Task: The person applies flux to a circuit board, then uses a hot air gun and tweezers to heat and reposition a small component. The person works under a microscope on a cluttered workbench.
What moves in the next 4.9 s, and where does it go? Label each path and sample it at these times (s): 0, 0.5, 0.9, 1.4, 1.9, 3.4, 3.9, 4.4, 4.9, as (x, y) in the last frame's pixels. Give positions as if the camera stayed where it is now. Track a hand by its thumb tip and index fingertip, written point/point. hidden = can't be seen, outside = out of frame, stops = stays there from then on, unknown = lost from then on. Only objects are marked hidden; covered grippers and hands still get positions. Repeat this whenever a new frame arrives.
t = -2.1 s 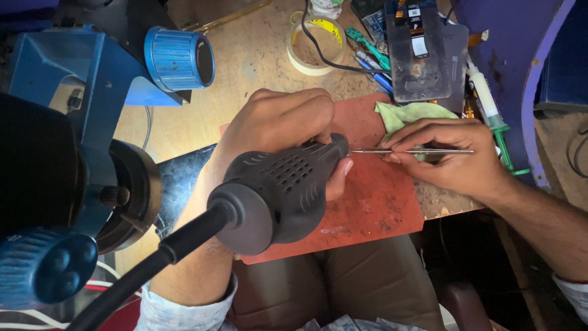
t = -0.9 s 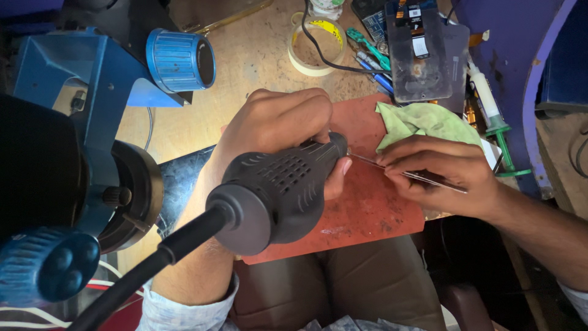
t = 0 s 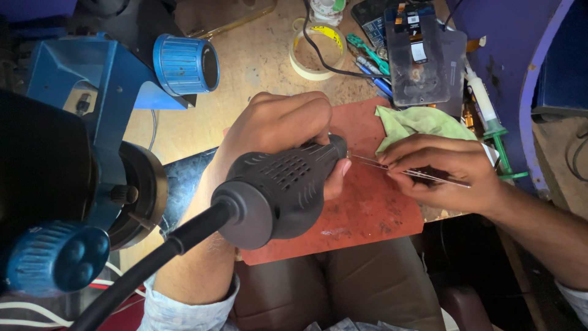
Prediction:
black hot air gun: (276, 189) (276, 189) (276, 189) (275, 190) (275, 192) (266, 199) (262, 196) (263, 193) (266, 189)
metal tweezers: (411, 172) (408, 172) (410, 172) (408, 171) (412, 147) (429, 168) (435, 173) (444, 174) (434, 173)
right hand: (391, 178)/(395, 169) (392, 180)/(393, 171) (391, 181)/(392, 171) (391, 180)/(391, 171) (397, 156)/(392, 146) (413, 178)/(411, 166) stops

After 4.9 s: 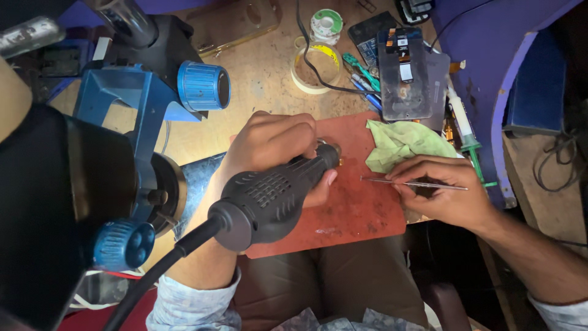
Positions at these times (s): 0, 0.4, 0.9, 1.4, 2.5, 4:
metal tweezers: (414, 184) (414, 183) (418, 177) (417, 177) (414, 176) (397, 162)
right hand: (399, 191)/(397, 180) (399, 191)/(396, 179) (404, 188)/(401, 176) (401, 187)/(402, 178) (400, 187)/(399, 178) (388, 169)/(384, 160)

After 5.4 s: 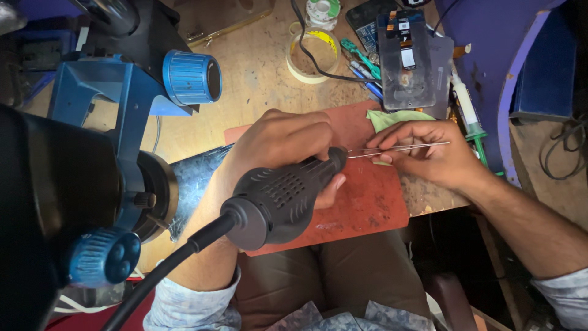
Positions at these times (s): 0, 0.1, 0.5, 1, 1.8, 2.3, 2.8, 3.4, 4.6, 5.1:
metal tweezers: (399, 149) (399, 149) (399, 149) (400, 148) (399, 148) (401, 149) (404, 150) (414, 168) (401, 163) (400, 162)
left hand: (338, 183)/(310, 161) (338, 183)/(311, 161) (340, 179)/(311, 159) (345, 175)/(315, 154) (344, 174)/(312, 151) (343, 174)/(312, 149) (343, 172)/(312, 149) (339, 180)/(308, 157) (339, 177)/(309, 152) (339, 177)/(309, 152)
right hand: (389, 160)/(383, 150) (389, 160)/(383, 150) (390, 158)/(383, 150) (390, 159)/(384, 150) (391, 160)/(385, 149) (391, 160)/(386, 148) (394, 158)/(390, 147) (395, 173)/(396, 157) (386, 170)/(389, 160) (385, 168)/(387, 159)

